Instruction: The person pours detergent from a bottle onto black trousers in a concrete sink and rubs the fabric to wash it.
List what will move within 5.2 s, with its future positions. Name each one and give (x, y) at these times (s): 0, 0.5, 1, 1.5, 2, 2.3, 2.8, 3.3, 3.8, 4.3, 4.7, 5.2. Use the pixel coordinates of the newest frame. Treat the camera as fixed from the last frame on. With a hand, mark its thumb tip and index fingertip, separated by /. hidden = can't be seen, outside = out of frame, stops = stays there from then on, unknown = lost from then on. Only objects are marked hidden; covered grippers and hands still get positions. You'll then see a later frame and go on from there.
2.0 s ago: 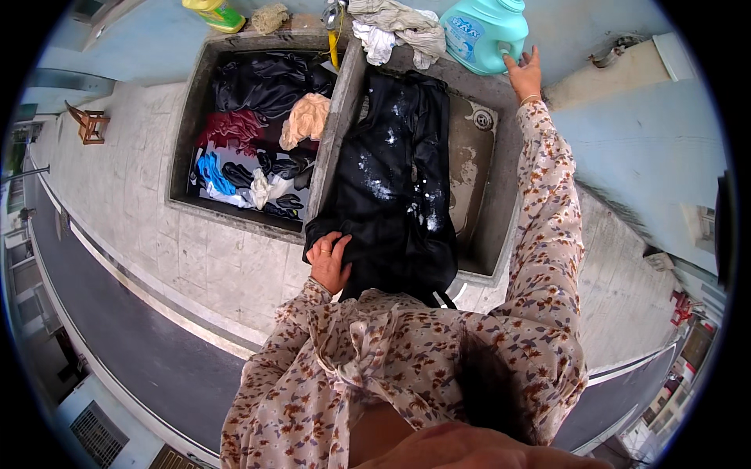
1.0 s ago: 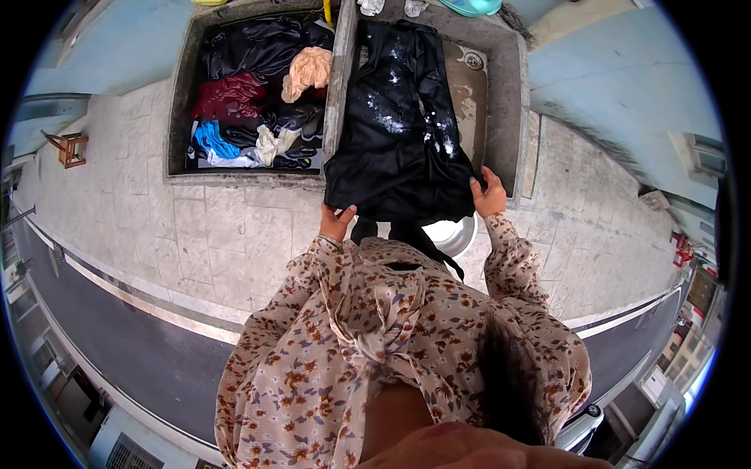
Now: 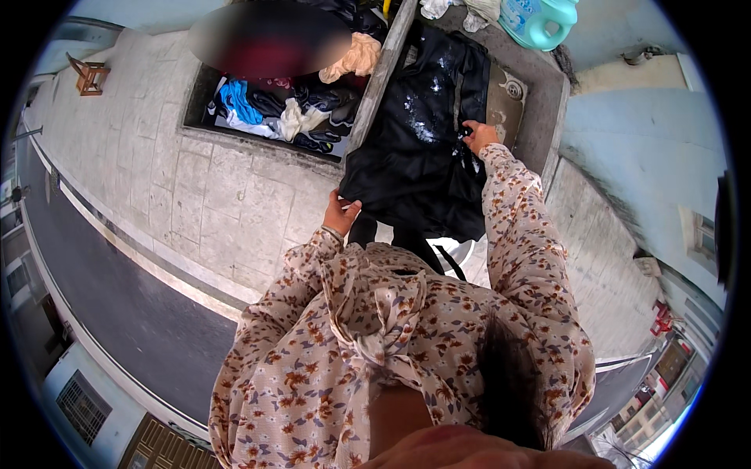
black trousers: (425, 141) (419, 129) (424, 122) (423, 120) (425, 155) (419, 144) (416, 140) (421, 140) (414, 131) (428, 141) (415, 137) (415, 137)
left hand: (359, 201)/(342, 188) (362, 194)/(344, 183) (366, 186)/(347, 177) (366, 187)/(349, 178) (362, 199)/(346, 187) (358, 198)/(341, 186) (358, 199)/(343, 189) (366, 191)/(349, 179) (367, 192)/(350, 178) (354, 203)/(338, 186) (349, 208)/(337, 188) (340, 229)/(333, 208)
right hand: (465, 139)/(464, 124) (465, 134)/(468, 128) (469, 127)/(470, 126) (467, 128)/(467, 129) (440, 132)/(442, 131) (400, 148)/(402, 148) (413, 191)/(401, 181) (433, 127)/(420, 107) (433, 166)/(418, 151) (482, 157)/(470, 139) (482, 153)/(471, 142) (482, 157)/(478, 149)

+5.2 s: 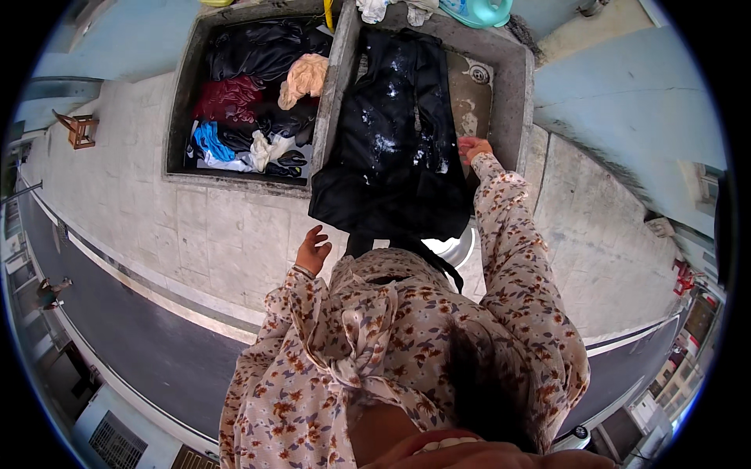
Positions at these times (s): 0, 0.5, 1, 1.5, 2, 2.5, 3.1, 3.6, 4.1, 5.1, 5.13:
left hand: (329, 244)/(321, 225) (352, 250)/(345, 231) (364, 236)/(356, 222) (353, 245)/(349, 225) (341, 248)/(341, 229) (334, 252)/(332, 233) (327, 229)/(325, 216) (276, 205)/(285, 209) (235, 199)/(201, 192) (207, 199)/(205, 196) (207, 200)/(205, 197)
right hand: (464, 150)/(459, 143) (455, 148)/(454, 144) (468, 136)/(468, 135) (402, 159)/(402, 159) (378, 198)/(360, 180) (392, 195)/(385, 174) (374, 104)/(371, 92) (247, 105)/(244, 92) (175, 114)/(182, 106) (157, 157)/(156, 164) (157, 159)/(155, 166)

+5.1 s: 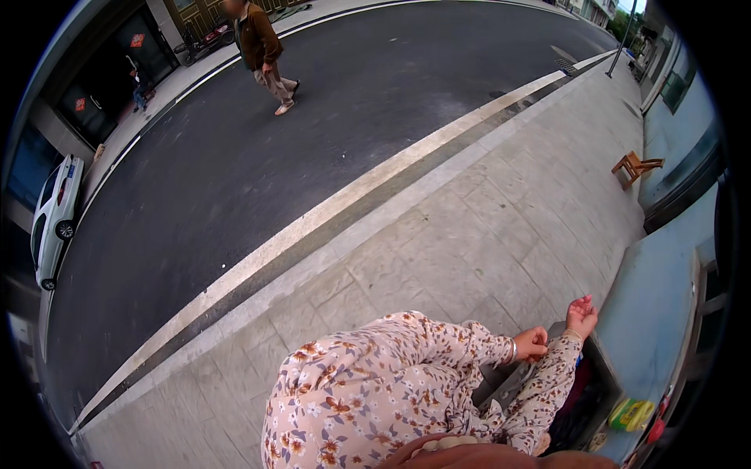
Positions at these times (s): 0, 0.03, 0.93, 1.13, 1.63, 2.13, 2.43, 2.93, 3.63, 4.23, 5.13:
left hand: (546, 348)/(548, 344) (546, 349)/(548, 345) (536, 347)/(538, 348) (532, 361)/(544, 355) (543, 376)/(539, 373) (519, 429)/(521, 429) (509, 411)/(520, 430) (533, 390)/(532, 399) (504, 434)/(495, 441) (489, 466)/(502, 467) outside
right hand: (593, 306)/(591, 298) (593, 304)/(590, 297) (588, 288)/(586, 278) (590, 300)/(591, 292) (575, 353)/(569, 351) (543, 349)/(541, 351) (575, 366)/(574, 364) (602, 301)/(600, 292) (549, 294)/(539, 287) (567, 452)/(570, 448) outside

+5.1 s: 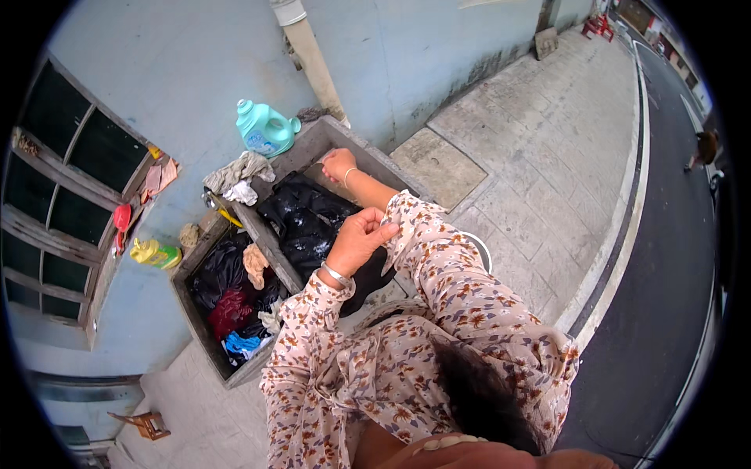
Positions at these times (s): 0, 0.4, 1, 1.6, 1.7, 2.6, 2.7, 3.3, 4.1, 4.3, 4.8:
left hand: (393, 224)/(390, 224) (410, 212)/(409, 208) (429, 239)/(450, 214) (427, 219)/(423, 198) (426, 213)/(423, 194) (428, 226)/(435, 215) (430, 225)/(440, 216) (430, 227)/(435, 238) (446, 257)/(448, 247) (438, 248)/(427, 228) (462, 250)/(463, 245)
right hand: (329, 162)/(325, 166) (374, 179)/(375, 182) (428, 123)/(425, 122) (425, 120)/(422, 115) (424, 120)/(421, 116) (332, 94)/(325, 91) (312, 111)/(304, 109) (231, 250)/(225, 254) (365, 117)/(363, 113) (413, 130)/(409, 125) (420, 147)/(416, 142)

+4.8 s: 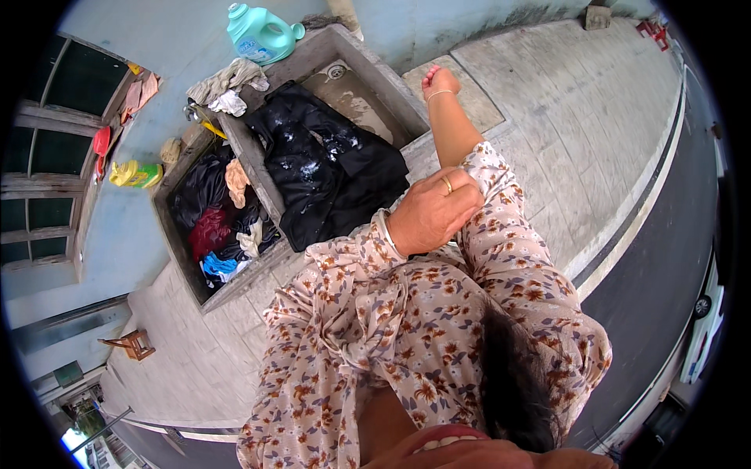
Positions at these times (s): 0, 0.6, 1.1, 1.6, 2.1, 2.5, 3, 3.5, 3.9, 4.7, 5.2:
black trousers: (329, 166) (329, 166) (329, 166) (252, 168) (259, 159) (260, 154) (267, 162) (202, 165) (255, 192) (257, 185) (280, 182)
left hand: (470, 206)/(473, 201) (348, 223)/(349, 219) (325, 254)/(320, 242) (335, 267)/(319, 244) (333, 271)/(318, 253) (332, 278)/(318, 261) (331, 279)/(319, 264) (330, 267)/(317, 250) (333, 271)/(320, 255) (320, 246)/(295, 224) (349, 233)/(327, 205)
right hand: (437, 70)/(434, 64) (387, 112)/(383, 113) (382, 123)/(383, 119) (307, 95)/(306, 90) (310, 135)/(304, 131) (300, 118)/(292, 109) (302, 130)/(303, 125) (270, 25)/(282, 24) (327, 156)/(327, 148) (315, 72)/(317, 65) (311, 119)/(307, 87)

